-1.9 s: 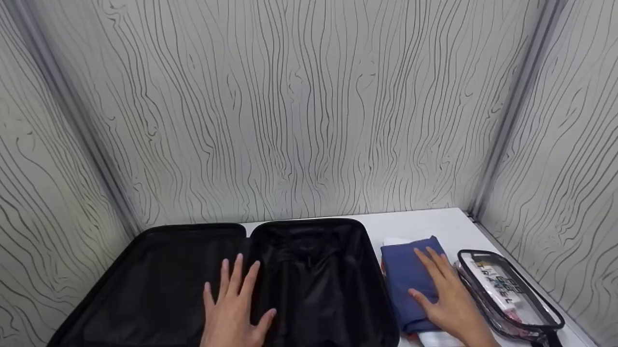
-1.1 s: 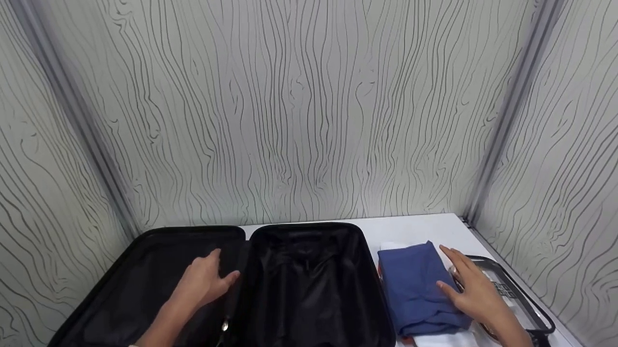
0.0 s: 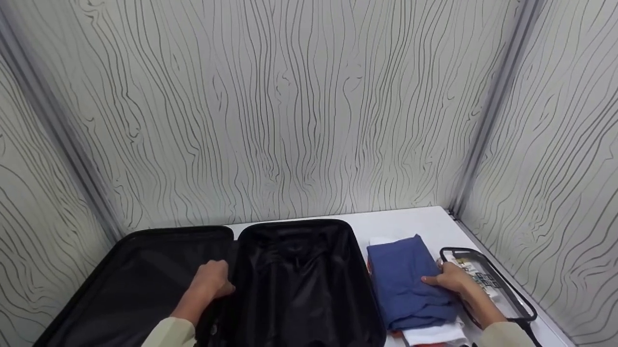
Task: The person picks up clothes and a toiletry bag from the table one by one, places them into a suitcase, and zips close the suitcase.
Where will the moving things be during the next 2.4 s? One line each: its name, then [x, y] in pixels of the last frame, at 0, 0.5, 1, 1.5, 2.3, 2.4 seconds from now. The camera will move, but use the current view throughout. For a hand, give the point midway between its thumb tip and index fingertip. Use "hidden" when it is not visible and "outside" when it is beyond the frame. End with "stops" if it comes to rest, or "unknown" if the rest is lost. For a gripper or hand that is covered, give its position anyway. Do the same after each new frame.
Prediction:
folded blue garment: [409, 282] [411, 282] [410, 280] [409, 281] [406, 268] [405, 264]
right hand: [434, 281] [430, 280] [426, 276] [430, 275] [422, 261] [422, 257]

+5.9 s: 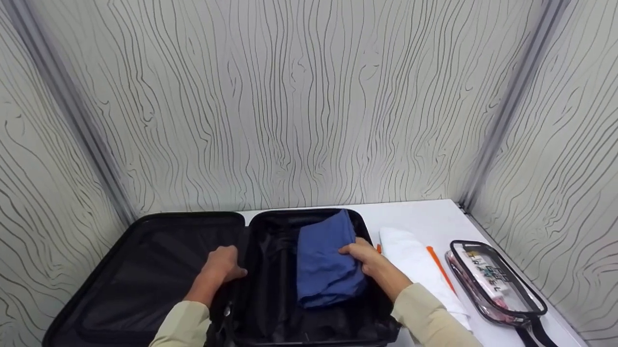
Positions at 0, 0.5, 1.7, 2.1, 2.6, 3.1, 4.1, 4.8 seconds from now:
right hand: [348, 254] [350, 251] [345, 258] [373, 248] [403, 247] [420, 253] [439, 269] [427, 275]

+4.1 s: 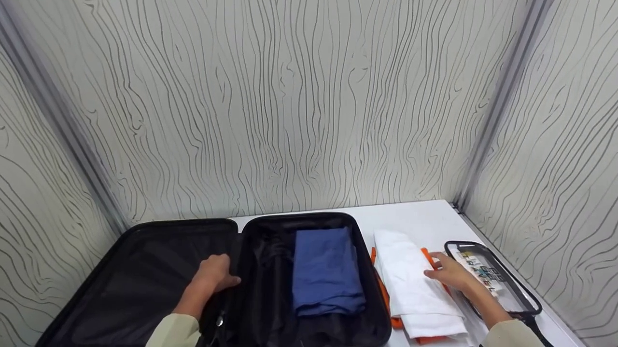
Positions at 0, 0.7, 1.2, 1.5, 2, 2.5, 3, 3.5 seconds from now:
folded white garment: [415, 283] [410, 280] [411, 279] [413, 278] [417, 273] [420, 268] [413, 260] [398, 252]
right hand: [434, 271] [422, 277] [421, 276] [417, 271] [422, 262] [426, 253] [422, 244] [408, 234]

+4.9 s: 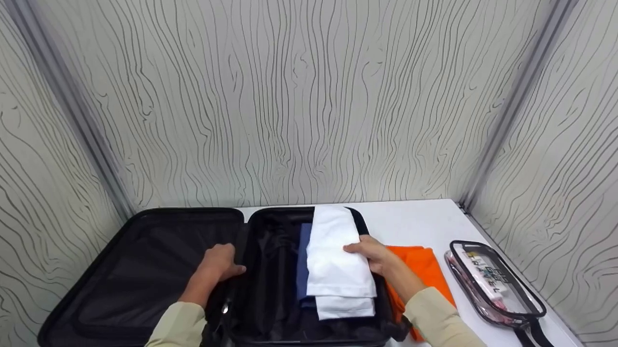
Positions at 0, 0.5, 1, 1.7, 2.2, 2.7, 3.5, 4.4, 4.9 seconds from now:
folded white garment: [339, 262] [337, 269] [339, 270] [342, 271] stops
right hand: [348, 254] [352, 269] [361, 271] [372, 271] [356, 287] [351, 294] [334, 249] [354, 265] [381, 269]

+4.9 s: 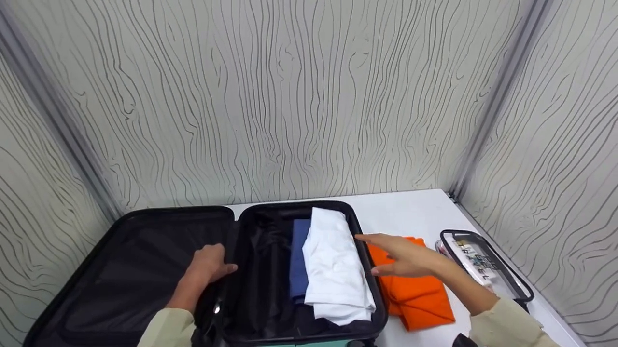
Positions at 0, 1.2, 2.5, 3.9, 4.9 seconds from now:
folded orange garment: [411, 284] [411, 284] [409, 284] [420, 279] [417, 263]
right hand: [370, 261] [418, 264] [426, 281] [428, 262] [427, 242]

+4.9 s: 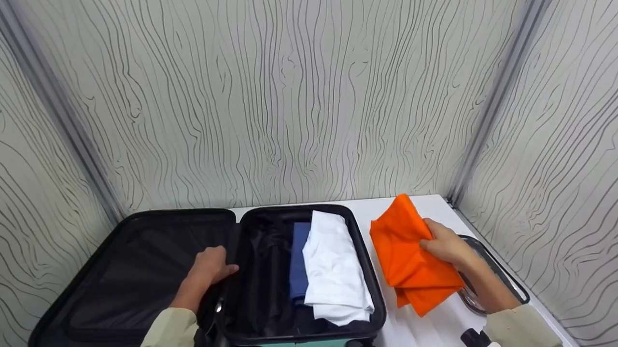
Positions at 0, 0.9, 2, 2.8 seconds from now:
folded orange garment: [411, 254] [408, 239] [393, 223] [363, 224]
right hand: [424, 244] [423, 228] [406, 212] [378, 214]

